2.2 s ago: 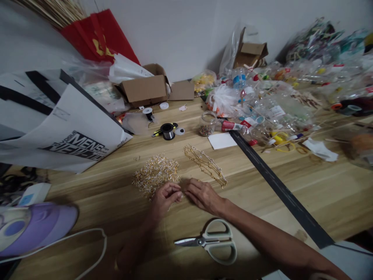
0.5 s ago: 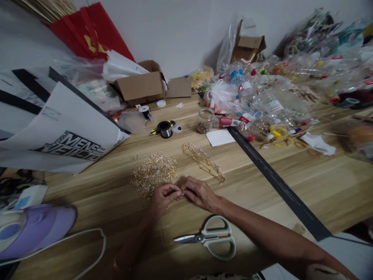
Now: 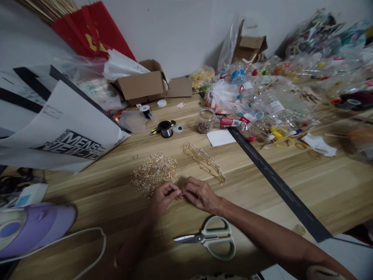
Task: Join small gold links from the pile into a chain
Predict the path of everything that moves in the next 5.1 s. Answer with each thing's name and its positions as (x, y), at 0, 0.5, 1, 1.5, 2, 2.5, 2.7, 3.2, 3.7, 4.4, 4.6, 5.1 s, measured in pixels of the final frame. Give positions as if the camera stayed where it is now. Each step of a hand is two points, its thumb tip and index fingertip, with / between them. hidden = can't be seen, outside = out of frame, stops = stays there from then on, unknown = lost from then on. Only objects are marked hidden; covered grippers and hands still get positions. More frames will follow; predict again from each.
left hand: (183, 191)/(178, 194) (183, 194)/(177, 194) (182, 194)/(177, 194) (183, 193)/(178, 194) (180, 191)/(179, 193) (180, 190)/(181, 194) (180, 189)/(181, 194) (180, 190)/(181, 193) (180, 190)/(180, 192) (183, 189)/(179, 191) (181, 187)/(179, 190) (177, 185)/(176, 189)
right hand: (184, 193)/(184, 197) (184, 197)/(183, 198) (183, 197)/(182, 196) (181, 194)/(181, 194) (180, 195)/(183, 190) (181, 189)/(181, 190) (181, 190)/(181, 191) (180, 190)/(181, 193) (180, 190)/(182, 194) (185, 191)/(183, 194) (185, 190)/(185, 193) (187, 192)/(187, 193)

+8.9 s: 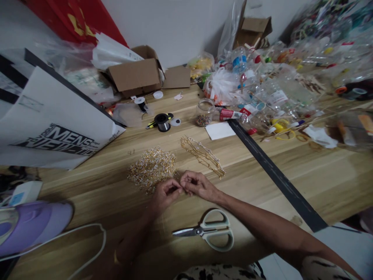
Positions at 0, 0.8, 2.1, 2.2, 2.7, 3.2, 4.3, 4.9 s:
white-handled scissors: (206, 230) (206, 230) (206, 230) (205, 232) (217, 226) (209, 227) (192, 214) (193, 214)
right hand: (181, 184)/(183, 187) (182, 187)/(184, 191) (206, 222)/(197, 216) (213, 237)/(197, 225) (226, 247)/(210, 226) (213, 258)/(195, 216) (186, 223)/(183, 210) (188, 220)/(182, 208)

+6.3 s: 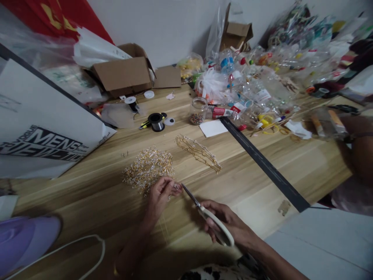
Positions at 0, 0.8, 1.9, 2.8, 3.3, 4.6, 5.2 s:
white-handled scissors: (206, 212) (199, 213) (194, 203) (195, 201) (211, 214) (196, 227) (196, 227)
thin strand with small gold links: (176, 187) (175, 184) (174, 182) (174, 181) (177, 186) (180, 189) (184, 188)
left hand: (177, 181)/(175, 184) (175, 180)/(172, 183) (175, 180)/(175, 183) (176, 179)/(175, 183) (171, 177)/(171, 181) (183, 187)/(182, 193) (181, 186)/(183, 190)
right hand: (206, 222)/(198, 213) (206, 214)/(193, 213) (201, 194)/(186, 204) (199, 193)/(187, 203) (213, 229)/(202, 214) (179, 187)/(177, 187) (193, 186)/(191, 190)

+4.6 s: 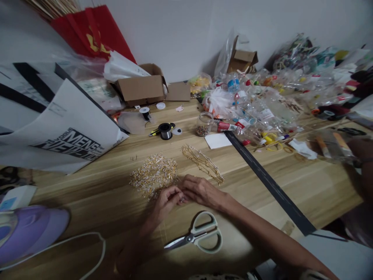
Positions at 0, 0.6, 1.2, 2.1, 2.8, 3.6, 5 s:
left hand: (186, 193)/(185, 200) (184, 192)/(186, 197) (179, 190)/(183, 188) (185, 196)/(184, 189) (183, 194)/(181, 198) (180, 191)/(179, 194) (170, 200)/(169, 204)
right hand: (183, 193)/(180, 193) (195, 194)/(193, 197) (201, 207)/(197, 194) (185, 192)/(185, 193) (185, 191)/(184, 189) (183, 198)/(184, 197) (198, 192)/(199, 194)

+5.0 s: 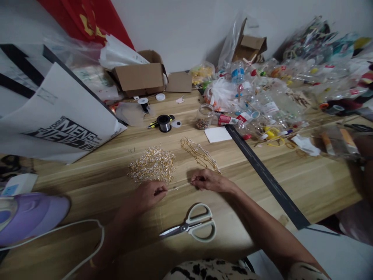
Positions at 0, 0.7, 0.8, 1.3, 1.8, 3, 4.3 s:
thin strand with small gold links: (176, 187) (177, 190) (177, 191) (174, 194) (167, 198) (162, 199) (160, 198)
left hand: (166, 192)/(165, 195) (161, 198)/(161, 203) (160, 199)/(161, 204) (157, 203)/(156, 208) (152, 204)/(154, 206) (142, 204)/(146, 201) (140, 204)/(141, 203)

